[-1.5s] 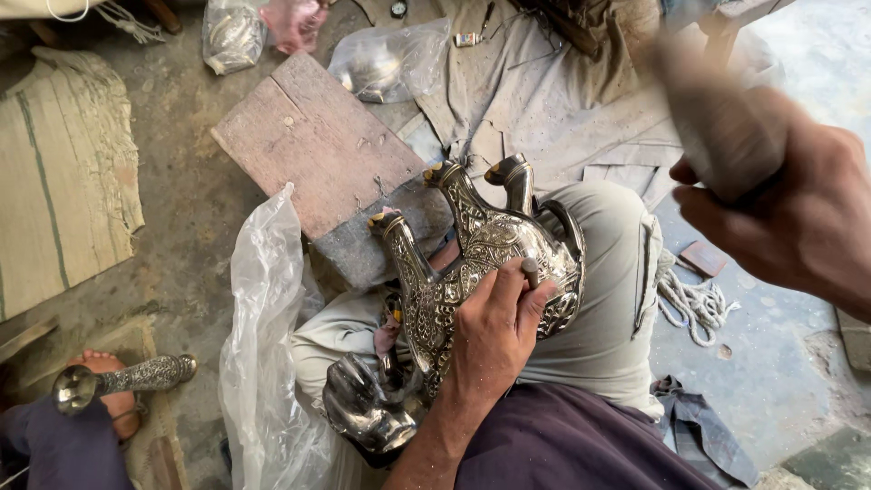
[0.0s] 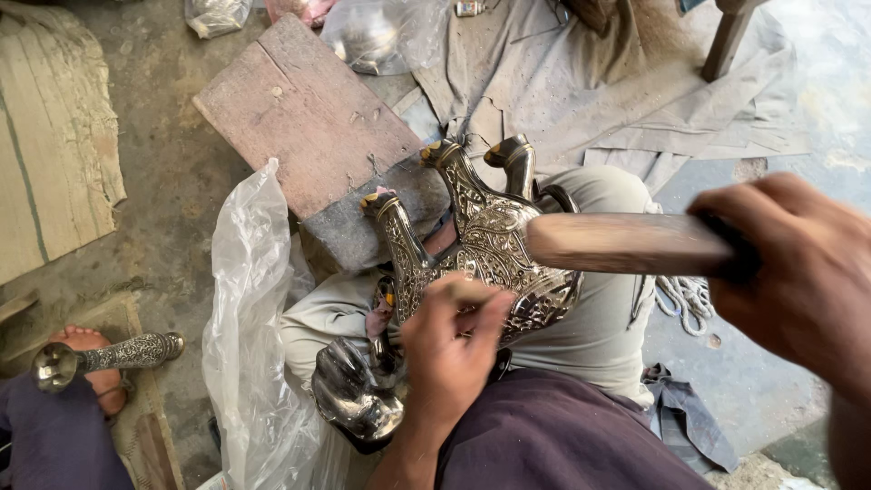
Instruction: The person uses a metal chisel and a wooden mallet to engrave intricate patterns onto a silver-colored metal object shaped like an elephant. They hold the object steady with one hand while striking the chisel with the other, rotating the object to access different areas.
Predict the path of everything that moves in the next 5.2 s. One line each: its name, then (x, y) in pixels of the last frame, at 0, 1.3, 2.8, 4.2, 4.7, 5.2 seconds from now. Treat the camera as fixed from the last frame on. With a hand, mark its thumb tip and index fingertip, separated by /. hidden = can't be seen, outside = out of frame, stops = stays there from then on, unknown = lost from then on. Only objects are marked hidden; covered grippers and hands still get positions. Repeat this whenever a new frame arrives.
small metal chisel: (465, 294) (526, 264) (525, 269) (530, 269) (524, 272) (533, 272)
flat wooden mallet stick: (646, 245) (698, 191) (753, 133) (745, 153) (712, 167) (718, 162)
left hand: (510, 296)/(494, 289) (549, 288)/(531, 257) (550, 283)/(531, 254) (548, 286)/(535, 256) (549, 285)/(530, 260) (550, 288)/(538, 259)
right hand: (709, 248)/(707, 207) (779, 238)/(778, 162) (752, 216)/(768, 132) (772, 216)/(725, 155) (767, 209)/(726, 138) (775, 208)/(715, 156)

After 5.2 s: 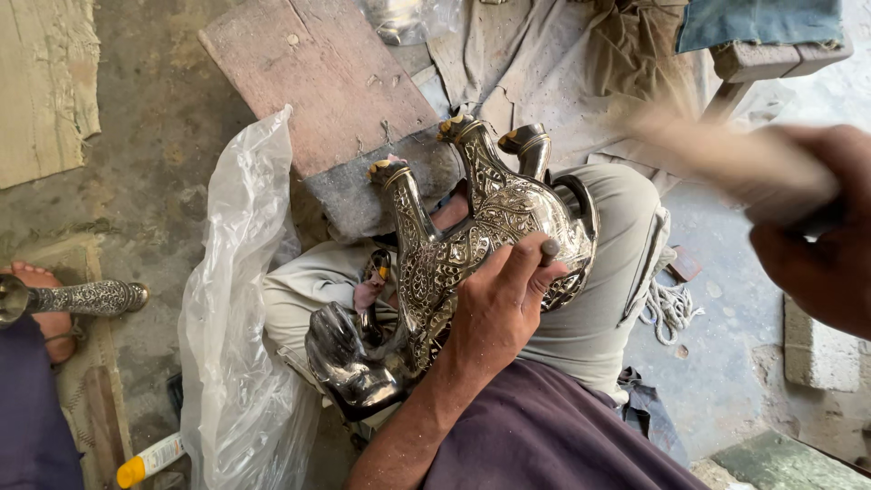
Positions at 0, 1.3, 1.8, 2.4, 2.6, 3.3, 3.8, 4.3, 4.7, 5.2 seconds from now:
flat wooden mallet stick: (735, 163) (796, 140) (692, 181) (818, 110) (827, 108) (736, 162) (828, 106) (749, 147) (786, 146) (816, 107)
right hand: (780, 212)/(734, 157) (765, 175)/(750, 131) (747, 188)/(730, 140) (733, 199)/(742, 145) (759, 193)/(744, 158) (761, 188)/(747, 141) (765, 186)/(766, 136) (768, 188)/(760, 153) (768, 178)/(754, 137) (778, 182)/(748, 141)

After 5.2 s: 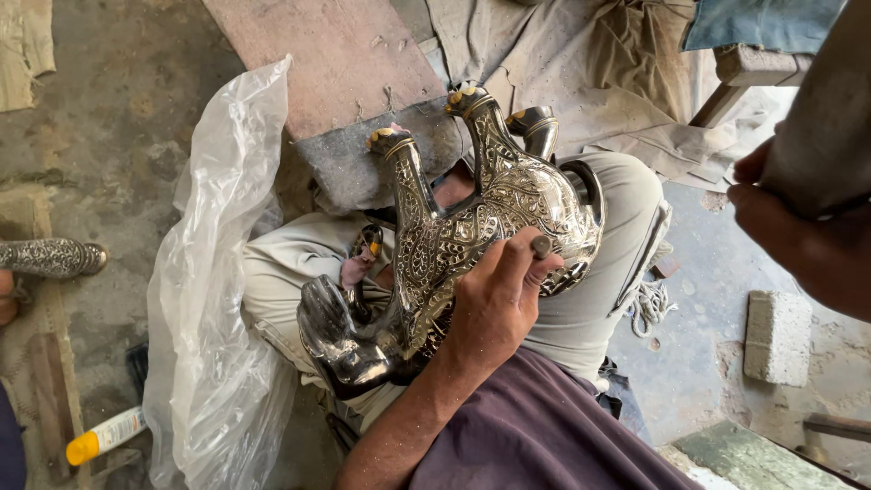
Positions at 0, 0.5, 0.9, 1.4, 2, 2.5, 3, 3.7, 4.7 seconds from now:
small metal chisel: (540, 249) (542, 246) (536, 248) (534, 255) (536, 249) (531, 250) (531, 253) (532, 261) (507, 269)
flat wooden mallet stick: (823, 122) (804, 155) (692, 197) (718, 159) (751, 148) (709, 166) (803, 110) (784, 141) (708, 213)
left hand: (556, 265)/(545, 237) (557, 268)/(547, 236) (554, 262)/(545, 232) (554, 266)/(543, 239) (554, 268)/(542, 241) (553, 266)/(538, 242) (553, 267)/(540, 244) (555, 274)/(543, 247) (536, 273)/(522, 257)
right hand: (776, 192)/(756, 149) (760, 202)/(760, 175) (783, 188)/(748, 151) (759, 184)/(753, 145) (742, 183)/(737, 161) (779, 192)/(746, 149) (752, 188)/(747, 156) (758, 192)/(738, 158) (763, 230)/(747, 181)

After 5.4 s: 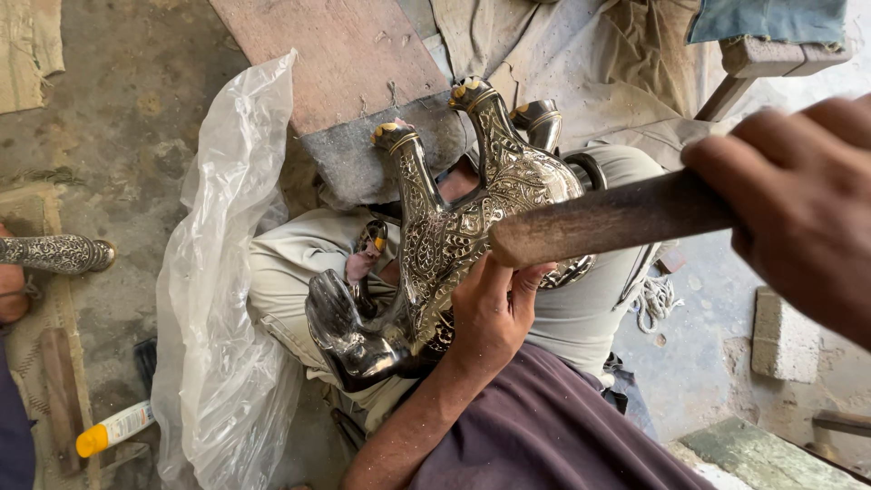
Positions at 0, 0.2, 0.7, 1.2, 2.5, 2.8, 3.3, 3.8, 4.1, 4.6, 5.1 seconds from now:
small metal chisel: (509, 272) (511, 271) (517, 267) (523, 264) hidden hidden hidden hidden hidden hidden (215, 282)
flat wooden mallet stick: (633, 218) (630, 225) (649, 214) (677, 197) (620, 237) (632, 237) (629, 236) (616, 244) (625, 233) (645, 233) (659, 253)
left hand: (539, 268)/(527, 246) (550, 274)/(538, 253) (548, 272)/(530, 253) (543, 272)/(530, 254) (542, 279)/(526, 261) (540, 279)/(526, 265) (540, 279)/(524, 268) (533, 279)/(524, 265) (535, 279)/(522, 270) (525, 290)/(519, 281) (251, 277)/(228, 270)
right hand: (732, 209)/(704, 166) (712, 205)/(709, 151) (703, 207)/(710, 157) (691, 205)/(701, 160) (707, 215)/(699, 163) (720, 220)/(704, 166) (715, 216)/(690, 172) (703, 218)/(695, 169) (702, 206)/(682, 176) (696, 210)/(685, 185) (615, 256)/(624, 266)

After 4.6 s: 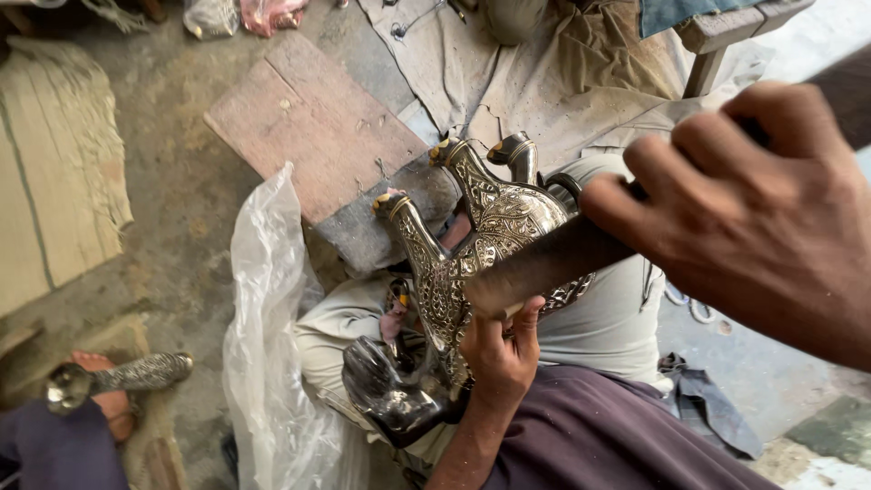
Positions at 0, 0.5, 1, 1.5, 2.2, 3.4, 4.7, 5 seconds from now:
engraved metal elephant figurine: (470, 269) (470, 269) (488, 294) (509, 302) (489, 314) (490, 269) (446, 290) (441, 298)
small metal chisel: hidden (258, 360) (348, 324) (360, 391) (494, 378) (415, 386) (284, 279) (282, 291)
flat wooden mallet stick: (606, 234) (659, 240) (632, 244) (628, 164) (400, 255) (504, 151) (506, 205) (498, 210)
left hand: (531, 307)/(521, 300) (286, 349)/(268, 347) (332, 320)/(341, 314) (345, 381)/(359, 368) (491, 387)/(498, 374) (436, 376)/(428, 385) (298, 273)/(309, 277) (293, 288)/(303, 289)
right hand: (646, 202)/(626, 184) (613, 253)/(631, 260) (606, 254)/(593, 220) (604, 255)/(603, 207) (453, 285)/(426, 231) (492, 200)/(480, 163) (517, 246)/(523, 218) (518, 245)/(522, 218)

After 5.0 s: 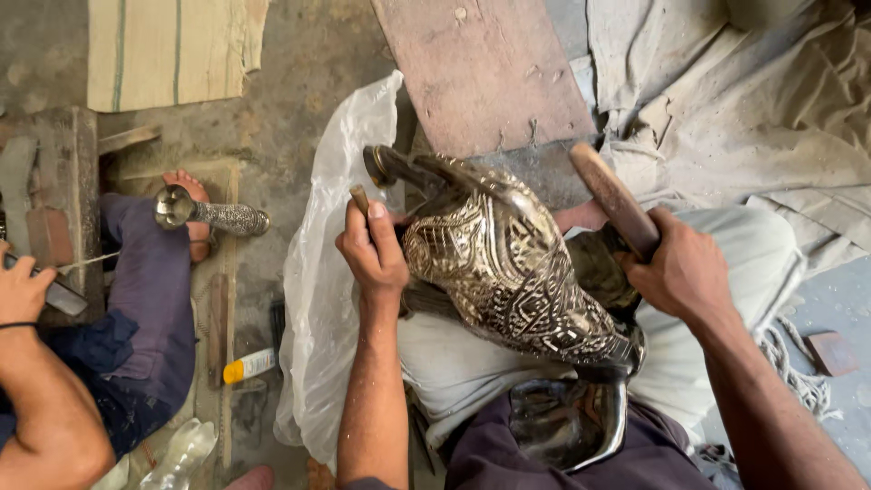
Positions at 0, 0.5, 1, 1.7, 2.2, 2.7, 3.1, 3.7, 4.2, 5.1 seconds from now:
small metal chisel: (362, 204) (365, 205) (378, 199) (479, 151) (491, 155) (506, 148) (505, 150) (510, 151) (520, 154) (517, 167)
flat wooden mallet stick: (621, 207) (600, 209) (657, 248) (702, 104) (596, 102) (601, 43) (600, 72) (620, 38) (624, 72) (620, 101)
left hand: (374, 207)/(383, 210) (376, 204)/(384, 210) (391, 202)/(388, 201) (505, 168)/(478, 147) (515, 175)/(488, 145) (518, 171)/(503, 146) (523, 171)/(503, 141) (529, 178)/(509, 150) (534, 179)/(514, 145) (530, 188)/(517, 151)
right hand: (623, 256)/(643, 227) (609, 251)/(624, 221) (624, 255)/(655, 250) (673, 217)/(721, 134) (670, 98)/(647, 50) (679, 71)/outside (691, 83)/(680, 19) (682, 79)/(678, 9) (723, 82)/(707, 32) (718, 111)/(679, 64)

